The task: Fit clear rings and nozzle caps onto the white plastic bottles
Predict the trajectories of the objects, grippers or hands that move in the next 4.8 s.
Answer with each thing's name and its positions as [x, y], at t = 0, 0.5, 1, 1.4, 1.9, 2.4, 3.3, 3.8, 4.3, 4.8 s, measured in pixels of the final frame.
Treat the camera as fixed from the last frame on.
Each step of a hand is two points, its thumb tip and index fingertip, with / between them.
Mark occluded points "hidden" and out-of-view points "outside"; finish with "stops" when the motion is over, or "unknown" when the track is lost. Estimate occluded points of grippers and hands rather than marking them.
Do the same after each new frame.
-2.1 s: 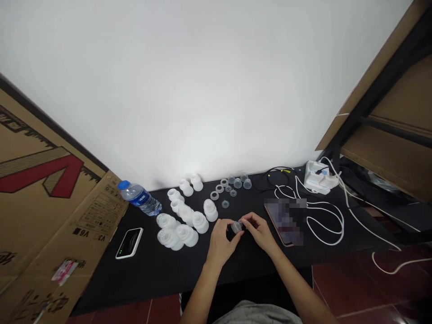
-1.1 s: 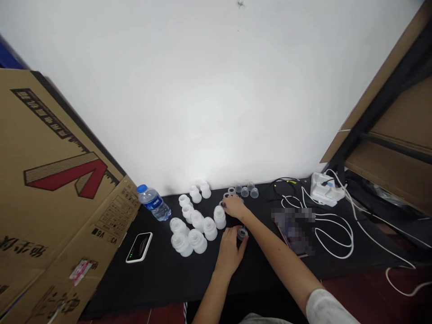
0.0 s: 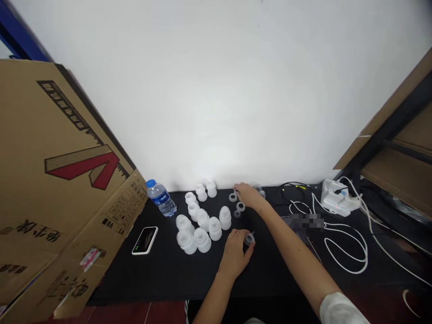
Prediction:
white plastic bottle: [211, 188] [218, 193] [254, 234] [248, 269] [248, 261] [250, 238] [248, 237] [246, 235] [248, 237] [250, 235]
clear nozzle with ring: [250, 238] [249, 240] [234, 233] [241, 231] [252, 236] [263, 226] [261, 225] [259, 223] [261, 225] [261, 225]
left hand: [251, 242]/[252, 235] [251, 242]/[252, 234] [230, 226]/[238, 229] [238, 227]/[237, 232] [245, 232]/[251, 233] [255, 243]/[249, 235] [252, 242]/[245, 231] [250, 240]/[242, 229] [252, 241]/[244, 230] [249, 241]/[247, 230]
right hand: [237, 195]/[232, 191] [220, 190]/[219, 188] [264, 219]/[267, 218] [242, 255]/[244, 224] [245, 237]/[242, 231] [268, 223]/[257, 221] [269, 225]/[261, 216] [270, 225]/[265, 217] stops

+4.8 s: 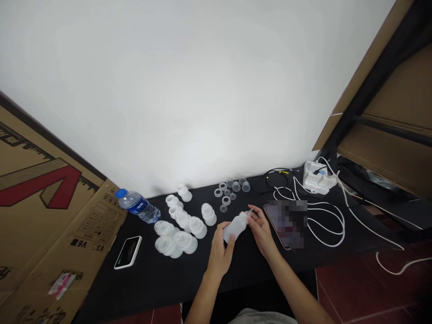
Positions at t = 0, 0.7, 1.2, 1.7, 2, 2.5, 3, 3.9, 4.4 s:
clear nozzle with ring: [244, 217] [244, 216] [243, 218] [242, 217] [243, 218] [235, 213] [231, 211] [239, 214] [239, 216]
clear dome cap: [236, 186] [236, 186] [236, 186] [236, 186] [236, 186] [236, 186] [237, 187] [242, 210] [241, 213]
right hand: [248, 216]/[249, 207] [248, 216]/[248, 207] [247, 218]/[247, 209] [246, 217]/[247, 213] [248, 217]/[246, 207] [245, 206]/[242, 198] [237, 188]/[239, 184] [235, 226]/[244, 204] [234, 227]/[243, 209]

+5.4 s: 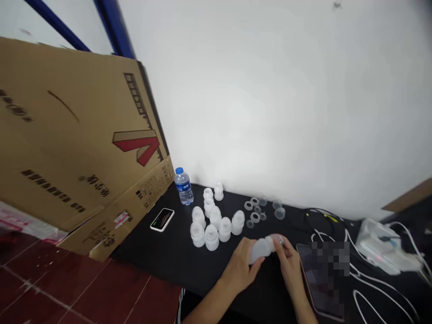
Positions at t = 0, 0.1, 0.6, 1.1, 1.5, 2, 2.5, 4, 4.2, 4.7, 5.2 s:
white plastic bottle: [260, 249] [262, 250] [261, 249] [235, 201] [228, 208] stops
clear nozzle with ring: [271, 243] [273, 244] [273, 241] [241, 192] [228, 200] [232, 204] stops
clear dome cap: [277, 241] [279, 242] [275, 239] [243, 190] [229, 198] [232, 202] stops
clear plastic ring: [255, 217] [255, 217] [255, 217] [255, 217] [255, 217] [255, 217] [255, 217] [258, 231] [261, 240] [275, 243] [261, 247]
clear pointed nozzle: [250, 224] [250, 224] [250, 224] [250, 224] [250, 224] [250, 224] [253, 229] [255, 240] [257, 249] stops
left hand: [262, 259]/[260, 244] [263, 259]/[261, 243] [261, 259]/[258, 240] [257, 263]/[259, 263] [261, 270]/[261, 271] [258, 265]/[263, 269] [257, 263]/[261, 268] [255, 251]/[257, 242] [257, 254]/[261, 244] [253, 248]/[257, 247] [255, 249]/[256, 252]
right hand: [276, 240]/[272, 237] [277, 241]/[273, 237] [270, 239]/[271, 240] [237, 197]/[239, 189] [227, 204]/[227, 198] [265, 212]/[263, 212] [253, 226]/[252, 226] [256, 232]/[258, 236] [262, 239]/[263, 246] [278, 242]/[275, 239] [265, 251]/[263, 244]

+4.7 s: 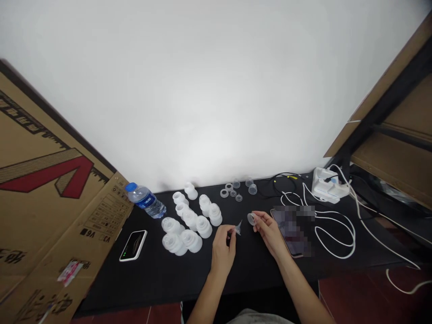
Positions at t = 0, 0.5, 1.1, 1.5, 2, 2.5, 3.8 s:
clear plastic ring: [252, 218] [241, 227] [241, 229] [243, 229] [243, 229] [242, 232] [236, 234]
left hand: [233, 232]/[237, 230] [235, 232]/[237, 233] [238, 232]/[236, 229] [240, 235]/[242, 230] stops
right hand: [253, 217]/[251, 215] [243, 230]/[241, 224] [241, 231]/[239, 228] [243, 230]/[242, 229] [246, 231]/[242, 229] [246, 233]/[242, 230] [243, 230]/[243, 231]

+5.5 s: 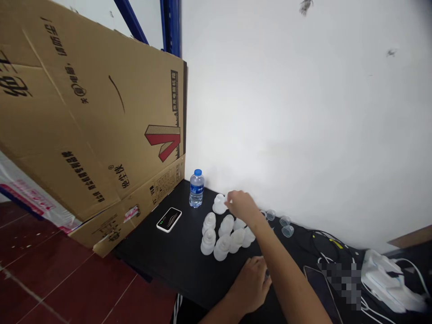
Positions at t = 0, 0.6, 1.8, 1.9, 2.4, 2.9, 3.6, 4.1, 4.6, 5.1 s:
white plastic bottle: [221, 205] [280, 262] [265, 261] [267, 263] [270, 270] stops
clear plastic ring: hidden [267, 271] [295, 269] [296, 270] [291, 271] [285, 279] [289, 277] [289, 277] [286, 275] [286, 274]
clear pointed nozzle: hidden [267, 271] [299, 272] [300, 273] [296, 273] [288, 281] [292, 280] stops
left hand: [269, 281]/[275, 268] [267, 275]/[270, 264] [267, 267]/[264, 255] [268, 268]/[265, 254] [272, 275]/[273, 265] [272, 275]/[272, 264] [270, 275]/[272, 264] stops
right hand: [228, 203]/[230, 203] [297, 263]/[294, 256] [306, 273]/[297, 273] [306, 274]/[297, 273] [303, 273]/[294, 270] [292, 272]/[288, 271] [317, 288]/[336, 290] [311, 292]/[336, 290] [323, 322]/[350, 319] [325, 323]/outside

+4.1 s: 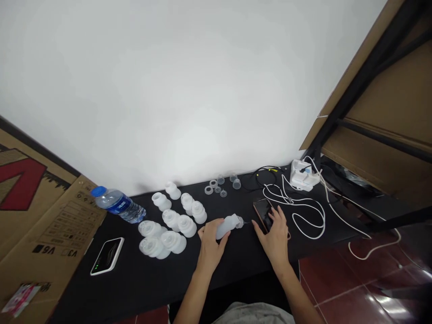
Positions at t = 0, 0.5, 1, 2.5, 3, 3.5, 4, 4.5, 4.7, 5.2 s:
right hand: [255, 221]/[270, 208] [268, 234]/[282, 219] [268, 234]/[280, 227] [271, 239]/[280, 244] [284, 244]/[290, 256] [267, 238]/[277, 239] [276, 240]/[288, 252] [272, 239]/[281, 246] [270, 240]/[278, 246] [284, 236]/[294, 248]

